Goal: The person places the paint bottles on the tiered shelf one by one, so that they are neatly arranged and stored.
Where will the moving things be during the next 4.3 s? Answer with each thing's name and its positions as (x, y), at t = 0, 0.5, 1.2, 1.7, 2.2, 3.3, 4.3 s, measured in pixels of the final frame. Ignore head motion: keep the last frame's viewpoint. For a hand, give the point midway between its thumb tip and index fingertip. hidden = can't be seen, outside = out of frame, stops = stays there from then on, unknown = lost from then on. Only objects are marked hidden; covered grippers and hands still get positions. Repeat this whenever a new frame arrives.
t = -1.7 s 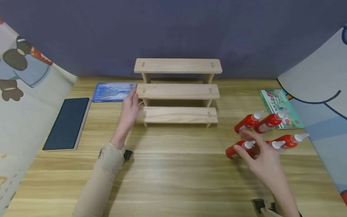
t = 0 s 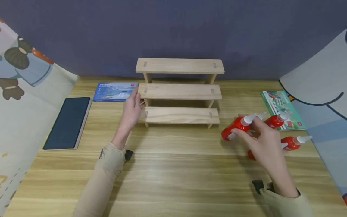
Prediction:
red paint bottle with white nozzle: (236, 128) (232, 117) (226, 106) (224, 96) (222, 87) (219, 81) (219, 81)
right hand: (239, 126) (234, 112) (228, 102) (225, 90) (223, 78) (220, 72) (245, 82)

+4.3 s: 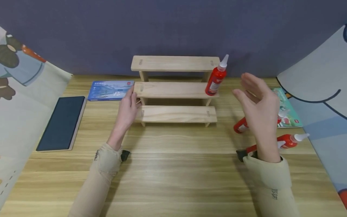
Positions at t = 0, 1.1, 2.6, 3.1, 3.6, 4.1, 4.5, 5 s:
red paint bottle with white nozzle: (254, 149) (254, 149) (254, 149) (262, 149) (262, 149) (261, 148) (258, 147) (254, 145)
right hand: (242, 80) (270, 111) (269, 137) (264, 141) (267, 144) (267, 146) (265, 147) (260, 142)

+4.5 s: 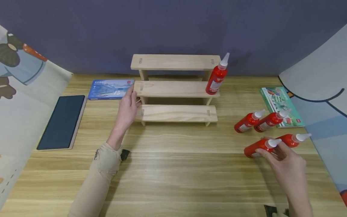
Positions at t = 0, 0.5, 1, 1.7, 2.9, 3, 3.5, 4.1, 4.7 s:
red paint bottle with white nozzle: (259, 148) (255, 145) (246, 137) (240, 131) (221, 113) (219, 112) (212, 107) (203, 102) (196, 98)
right hand: (266, 147) (261, 142) (253, 134) (246, 126) (224, 107) (222, 106) (213, 99) (204, 95) (196, 91)

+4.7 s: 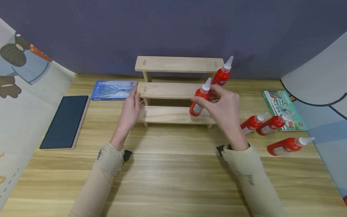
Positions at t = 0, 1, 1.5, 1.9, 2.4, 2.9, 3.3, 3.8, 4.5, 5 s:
red paint bottle with white nozzle: (200, 101) (190, 87) (186, 81) stops
right hand: (200, 93) (188, 79) (183, 73) (182, 72) (181, 73) (186, 73) (194, 77) (207, 85) (227, 92) (243, 95)

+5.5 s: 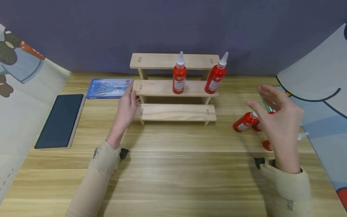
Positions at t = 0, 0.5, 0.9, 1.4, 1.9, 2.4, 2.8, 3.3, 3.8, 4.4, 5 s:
red paint bottle with white nozzle: (245, 122) (245, 122) (245, 122) (245, 122) (247, 121) (246, 121) (246, 121) (246, 120) (245, 121) (240, 121) (234, 117)
right hand: (256, 93) (263, 97) (261, 104) (257, 111) (254, 117) (252, 119) (252, 119) (253, 119) (253, 118) (250, 117) (243, 113)

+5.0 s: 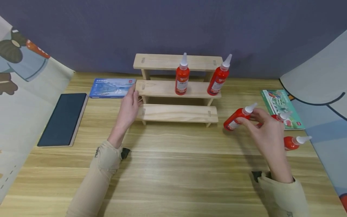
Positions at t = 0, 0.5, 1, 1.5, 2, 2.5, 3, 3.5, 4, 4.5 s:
red paint bottle with white nozzle: (237, 119) (230, 116) (218, 113) (208, 109) (198, 107) (186, 104) (178, 101) (171, 98) (163, 93) (155, 89)
right hand: (246, 115) (238, 112) (224, 107) (211, 104) (200, 101) (188, 98) (178, 94) (171, 91) (163, 87) (154, 82)

